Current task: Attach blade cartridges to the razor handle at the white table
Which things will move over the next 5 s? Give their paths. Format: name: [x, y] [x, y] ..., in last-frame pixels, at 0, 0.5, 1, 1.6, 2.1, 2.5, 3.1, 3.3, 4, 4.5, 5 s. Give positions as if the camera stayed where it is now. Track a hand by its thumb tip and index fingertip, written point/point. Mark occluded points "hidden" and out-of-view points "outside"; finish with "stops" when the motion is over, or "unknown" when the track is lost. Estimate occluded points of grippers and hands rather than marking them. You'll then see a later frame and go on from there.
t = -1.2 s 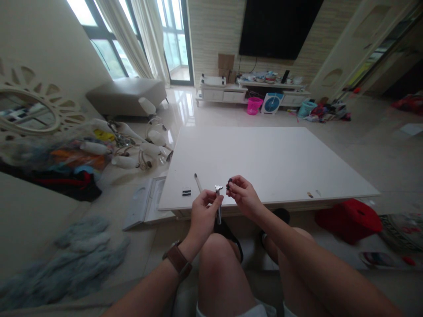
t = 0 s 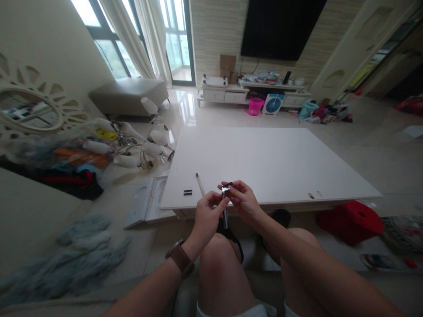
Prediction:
right hand: [229, 187]/[232, 187] [229, 190]/[233, 189] [231, 189]/[233, 189] [230, 189]/[230, 187] [227, 192]/[228, 192] [226, 192]/[226, 192] [229, 192]/[231, 193] [229, 193]/[232, 195] [229, 192]/[232, 194] [228, 194]/[233, 196] [228, 194]/[229, 197]

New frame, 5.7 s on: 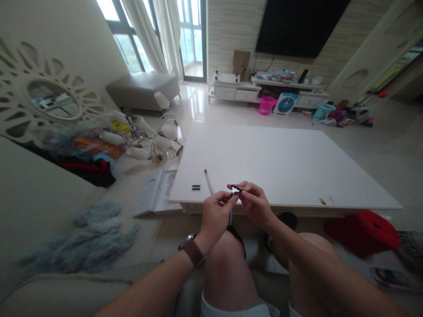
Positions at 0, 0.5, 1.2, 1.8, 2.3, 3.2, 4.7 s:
right hand: [242, 193]/[245, 196] [245, 188]/[244, 190] [243, 192]/[238, 182] [240, 190]/[238, 182] [236, 194]/[234, 190] stops

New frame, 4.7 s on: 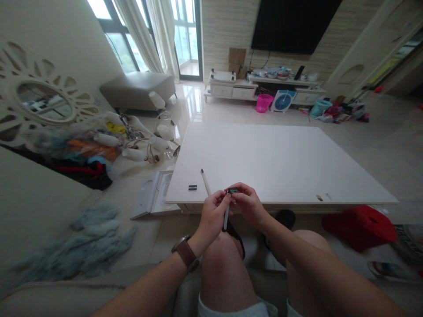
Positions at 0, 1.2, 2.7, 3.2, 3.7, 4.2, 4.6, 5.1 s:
silver and black razor handle: [227, 213] [226, 212] [232, 202] [229, 198] [239, 191] stops
black and green blade cartridge: [232, 190] [231, 189] [235, 183] [232, 179] [227, 178] [225, 183] [223, 186] [230, 178]
left hand: [233, 192]/[233, 200] [232, 191]/[233, 200] [240, 206]/[240, 207] [238, 201]/[238, 206] [220, 250]/[226, 236] [223, 252]/[225, 235] [225, 231]/[222, 234] [225, 226]/[219, 231]

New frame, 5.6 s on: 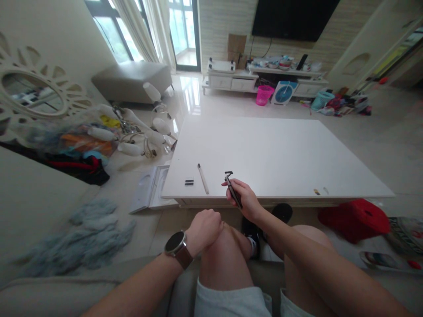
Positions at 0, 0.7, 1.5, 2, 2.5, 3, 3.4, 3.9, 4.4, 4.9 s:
right hand: [230, 181]/[224, 186] [227, 184]/[223, 188] [228, 186]/[221, 188] [228, 186]/[222, 190] [228, 186]/[223, 192] stops

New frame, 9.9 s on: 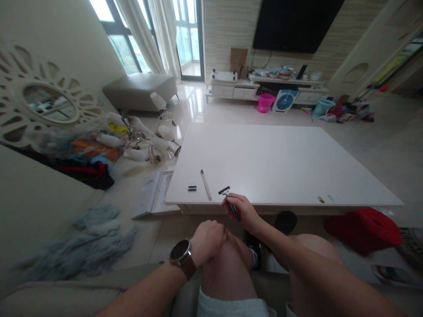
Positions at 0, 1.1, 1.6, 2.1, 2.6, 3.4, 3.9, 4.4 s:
silver and black razor handle: [231, 204] [231, 203] [231, 202] [231, 202] [243, 185] [226, 192] stops
black and green blade cartridge: [224, 189] [224, 188] [224, 188] [223, 188] [237, 170] [225, 181] [224, 186] [226, 186]
right hand: [227, 198]/[223, 206] [229, 194]/[221, 201] [229, 193]/[223, 199] [228, 192]/[224, 201] [239, 174]/[237, 181] [226, 184]/[224, 190] [226, 190]/[222, 196] [227, 189]/[224, 195]

